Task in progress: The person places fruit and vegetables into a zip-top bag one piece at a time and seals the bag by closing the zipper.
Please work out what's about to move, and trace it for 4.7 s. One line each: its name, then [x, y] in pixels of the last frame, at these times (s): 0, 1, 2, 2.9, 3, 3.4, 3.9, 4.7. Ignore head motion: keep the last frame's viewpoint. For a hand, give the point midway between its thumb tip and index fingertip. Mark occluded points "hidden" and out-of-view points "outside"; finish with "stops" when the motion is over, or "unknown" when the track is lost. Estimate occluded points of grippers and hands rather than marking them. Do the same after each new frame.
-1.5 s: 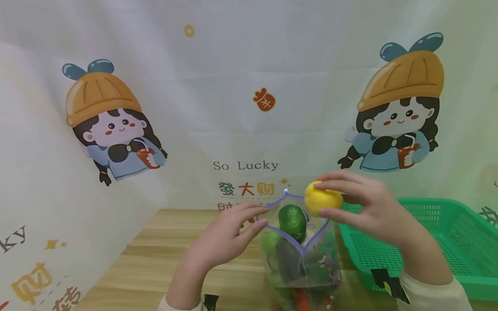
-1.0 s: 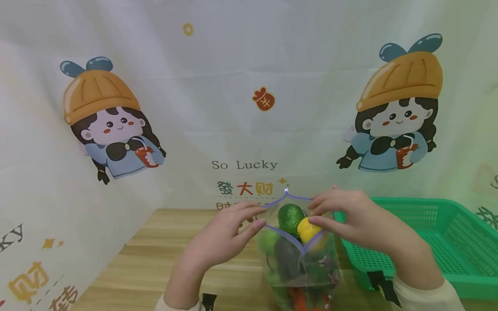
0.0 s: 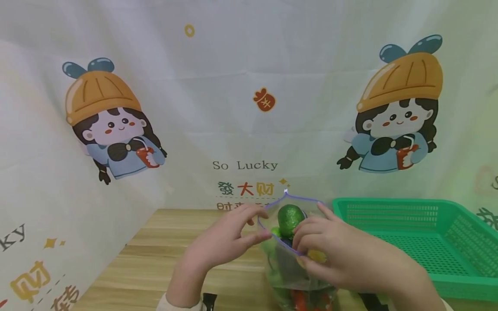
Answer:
yellow bell pepper: [316, 255] [314, 237] [307, 233] [296, 234] [313, 229] [316, 234] [309, 236] [298, 239]
clear zip-top bag of produce: [298, 257] [301, 262] [292, 259] [291, 260] [292, 260] [293, 261] [290, 268] [275, 267]
left hand: [262, 223] [256, 224] [233, 223] [240, 226] [240, 228] [240, 233] [231, 230] [207, 224]
right hand: [290, 249] [337, 234] [325, 215] [264, 237] [252, 236] [244, 231] [264, 230] [321, 224]

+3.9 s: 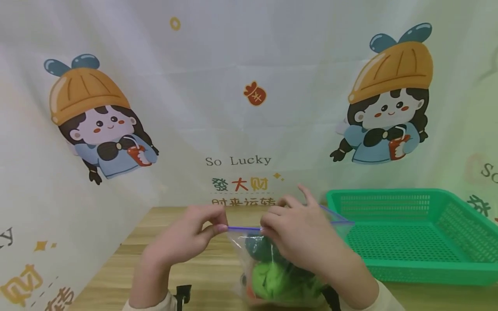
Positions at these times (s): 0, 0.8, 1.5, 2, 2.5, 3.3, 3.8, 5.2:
yellow bell pepper: [301, 230] [291, 233] [290, 233] [291, 234] [298, 244] [298, 224] hidden [308, 214]
clear zip-top bag of produce: [283, 263] [268, 262] [268, 261] [268, 262] [273, 271] [275, 260] [281, 250] [284, 247]
left hand: [224, 227] [200, 221] [209, 224] [205, 226] [205, 231] [213, 206] [226, 211] [274, 221]
right hand: [257, 226] [313, 218] [306, 218] [308, 219] [317, 222] [309, 202] [303, 206] [269, 236]

